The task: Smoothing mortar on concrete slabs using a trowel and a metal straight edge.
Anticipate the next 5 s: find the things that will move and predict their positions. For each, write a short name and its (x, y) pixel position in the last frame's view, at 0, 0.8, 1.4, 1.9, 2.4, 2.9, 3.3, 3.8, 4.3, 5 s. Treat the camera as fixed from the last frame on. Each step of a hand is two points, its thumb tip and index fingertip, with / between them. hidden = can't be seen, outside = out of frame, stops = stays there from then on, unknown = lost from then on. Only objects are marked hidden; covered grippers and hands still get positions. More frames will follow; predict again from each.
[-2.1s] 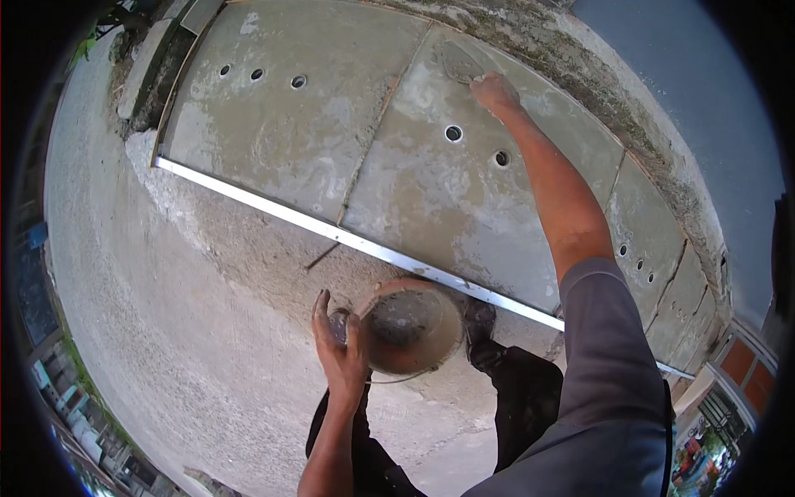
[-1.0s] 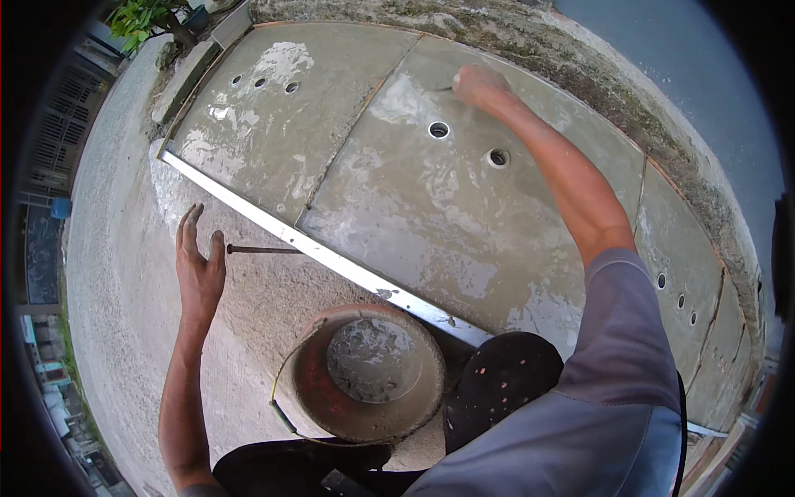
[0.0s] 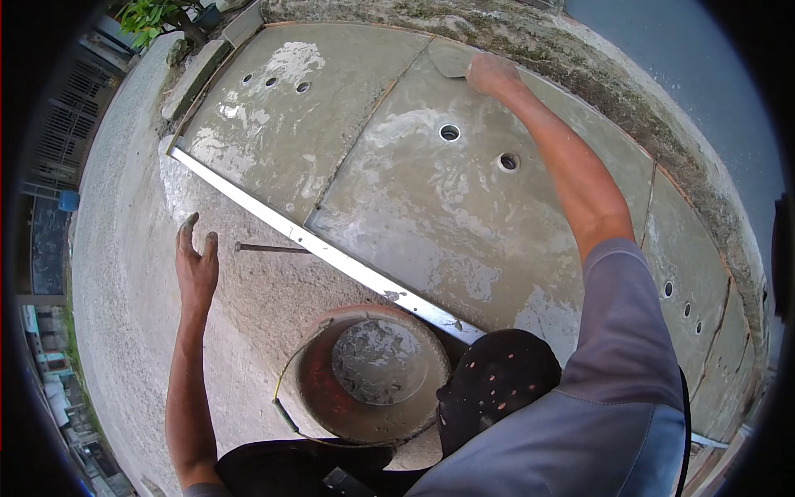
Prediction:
mortar-covered trowel: (456, 63) (422, 127) (471, 88) (461, 82) (464, 81) (454, 61) (484, 84) (532, 116) (546, 129) (578, 129)
left hand: (208, 233)/(194, 215) (205, 230)/(190, 213) (216, 224)/(202, 202) (212, 226)/(198, 206) (197, 245)/(183, 229) (202, 238)/(188, 221) (201, 233)/(189, 217) (202, 222)/(189, 205) unknown
right hand: (473, 71)/(479, 70) (445, 124)/(455, 126) (494, 99)/(503, 98) (485, 91)/(483, 89) (486, 89)/(496, 90) (469, 64)/(478, 65) (499, 94)/(503, 95) (551, 131)/(549, 132) (563, 144)/(565, 147) (590, 154)/(588, 154)

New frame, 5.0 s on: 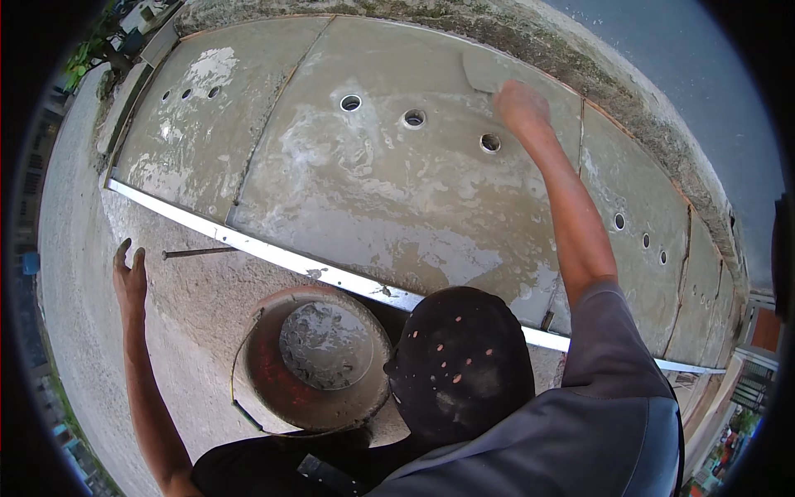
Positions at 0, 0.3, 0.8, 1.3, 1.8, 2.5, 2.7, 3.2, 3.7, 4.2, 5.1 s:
mortar-covered trowel: (487, 76) (415, 54) (480, 73) (537, 115) (317, 318) (323, 355) (327, 364) (339, 374) (402, 289) (402, 162) (386, 175)
mortar bucket with yellow wire handle: (318, 357) (318, 357) (318, 357) (318, 357) (323, 350) (330, 367) (330, 374) (327, 358) (322, 353) stops
left hand: (138, 250)/(127, 239) (139, 243)/(128, 231) (143, 232)/(131, 221) (167, 246)/(164, 242) (242, 303)/(246, 312) (258, 325)/(258, 338) (257, 330)/(258, 341) (254, 304)/(246, 319) (250, 312)/(247, 324) (250, 315)/(243, 325) (249, 311)/(244, 315)
right hand: (504, 98)/(503, 99) (430, 67)/(429, 67) (497, 93)/(500, 94) (560, 138)/(568, 138) (369, 311)/(365, 301) (363, 359)/(360, 350) (373, 364)/(376, 355) (383, 372)/(389, 362) (463, 320)/(458, 299) (438, 190)/(454, 179) (405, 184)/(429, 195)

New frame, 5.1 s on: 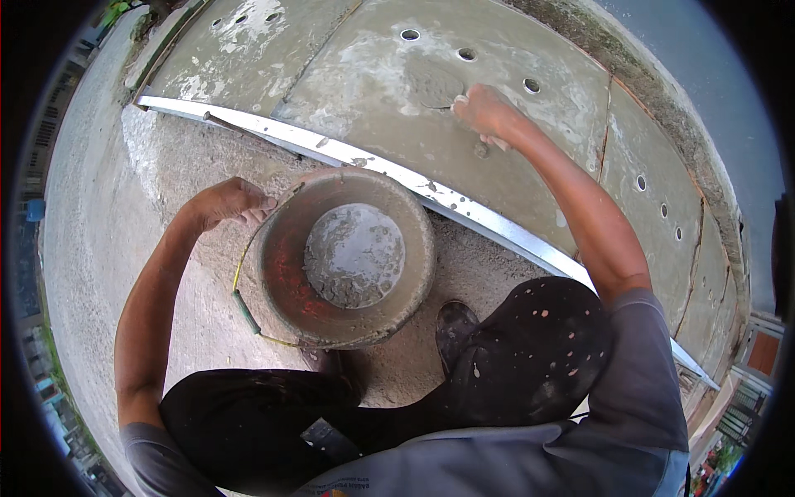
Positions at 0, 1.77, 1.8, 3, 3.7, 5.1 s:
mortar-covered trowel: (440, 91) (450, 93) (450, 87) (435, 158) (359, 268) (526, 122)
mortar bucket with yellow wire handle: (347, 257) (347, 257) (347, 257) (345, 259) (371, 273) (356, 250)
left hand: (274, 203)/(266, 212) (263, 196)/(257, 203) (263, 197)/(257, 204) (271, 204)/(262, 216) (309, 204)/(286, 218) (295, 182)/(275, 191)
right hand: (458, 101)/(477, 116) (473, 108)/(486, 125) (471, 104)/(484, 120) (487, 190)/(486, 184) (407, 278)/(408, 271) (568, 141)/(573, 143)

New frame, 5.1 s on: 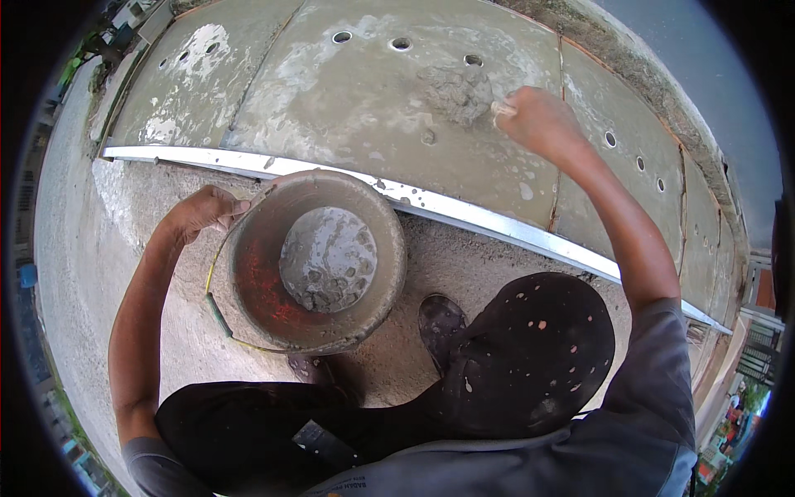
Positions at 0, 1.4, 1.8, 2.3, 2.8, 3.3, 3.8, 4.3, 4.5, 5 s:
mortar-covered trowel: (466, 98) (331, 277) (331, 265) (525, 115) (459, 102) (437, 81) (446, 80) (468, 141) (453, 142) (453, 129)
left hand: (249, 207)/(232, 219) (258, 201)/(256, 191) (236, 206)/(226, 223) stops
right hand: (513, 108)/(521, 109) (381, 271)/(392, 263) (402, 271)/(393, 257) (565, 147)/(574, 146) (488, 123)/(501, 125) (460, 95)/(473, 109) (468, 93)/(482, 107) (501, 156)/(507, 164) (491, 161)/(497, 157) (488, 155)/(498, 159)

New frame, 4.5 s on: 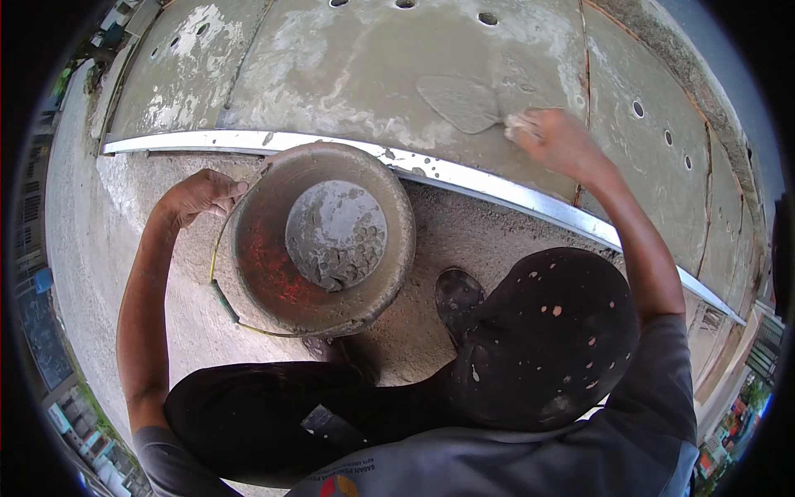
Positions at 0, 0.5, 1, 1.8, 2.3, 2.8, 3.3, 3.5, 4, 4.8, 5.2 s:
mortar-covered trowel: (470, 107) (469, 92) (548, 76) (351, 184) (335, 236) (328, 253) (530, 87) (565, 56) (559, 52) (345, 180) (331, 235)
left hand: (246, 187)/(231, 204) (243, 189)/(232, 203) (239, 189)/(232, 203) (240, 190)/(228, 206) (261, 188)/(247, 203) (253, 187)/(244, 200) (240, 190)/(226, 208) (243, 187)/(232, 203) (241, 189)/(231, 205) (246, 186)/(230, 204) (261, 187)/(249, 197)
right hand: (512, 128)/(519, 124) (509, 121)/(519, 125) (571, 102)/(578, 107) (419, 207)/(420, 191) (384, 247)/(388, 240) (389, 254)/(394, 247) (581, 128)/(577, 124) (599, 91)/(607, 88) (575, 73)/(584, 91) (415, 191)/(414, 180) (378, 231)/(381, 225)

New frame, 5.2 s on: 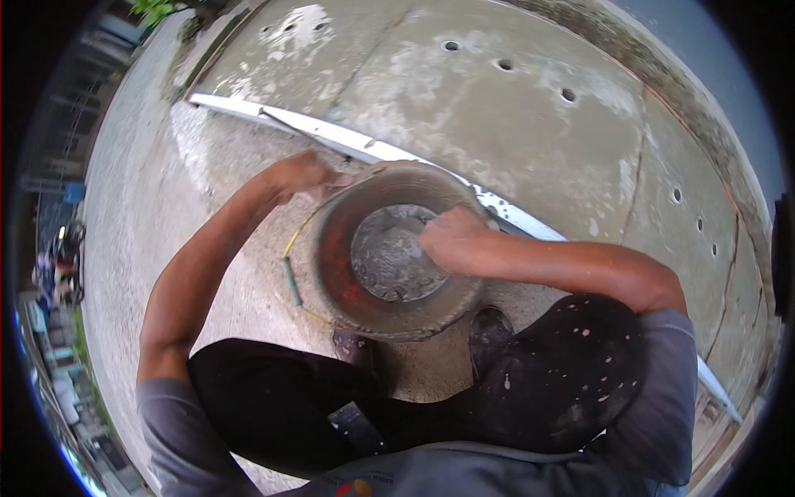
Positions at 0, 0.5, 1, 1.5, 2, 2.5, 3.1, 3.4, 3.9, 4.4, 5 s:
mortar-covered trowel: (400, 245) (397, 260) (383, 256) (396, 154) (403, 52) (404, 197) (389, 266) (386, 268) (398, 167) (407, 79) (391, 111)
left hand: (354, 183)/(335, 189) (353, 182)/(338, 193) (341, 184)/(324, 197) (341, 184)/(327, 195) (346, 182)/(336, 194) (346, 186)/(332, 194) (352, 186)/(340, 191) (349, 183)/(336, 194) (337, 188)/(325, 201) stops
right hand: (443, 252)/(445, 248) (437, 260)/(447, 255) (436, 254)/(443, 251) (451, 157)/(450, 157) (442, 69)/(446, 65) (449, 225)/(449, 218) (429, 273)/(444, 266) (436, 271)/(437, 264) (458, 177)/(459, 173) (442, 97)/(460, 93) (417, 113)/(434, 118)

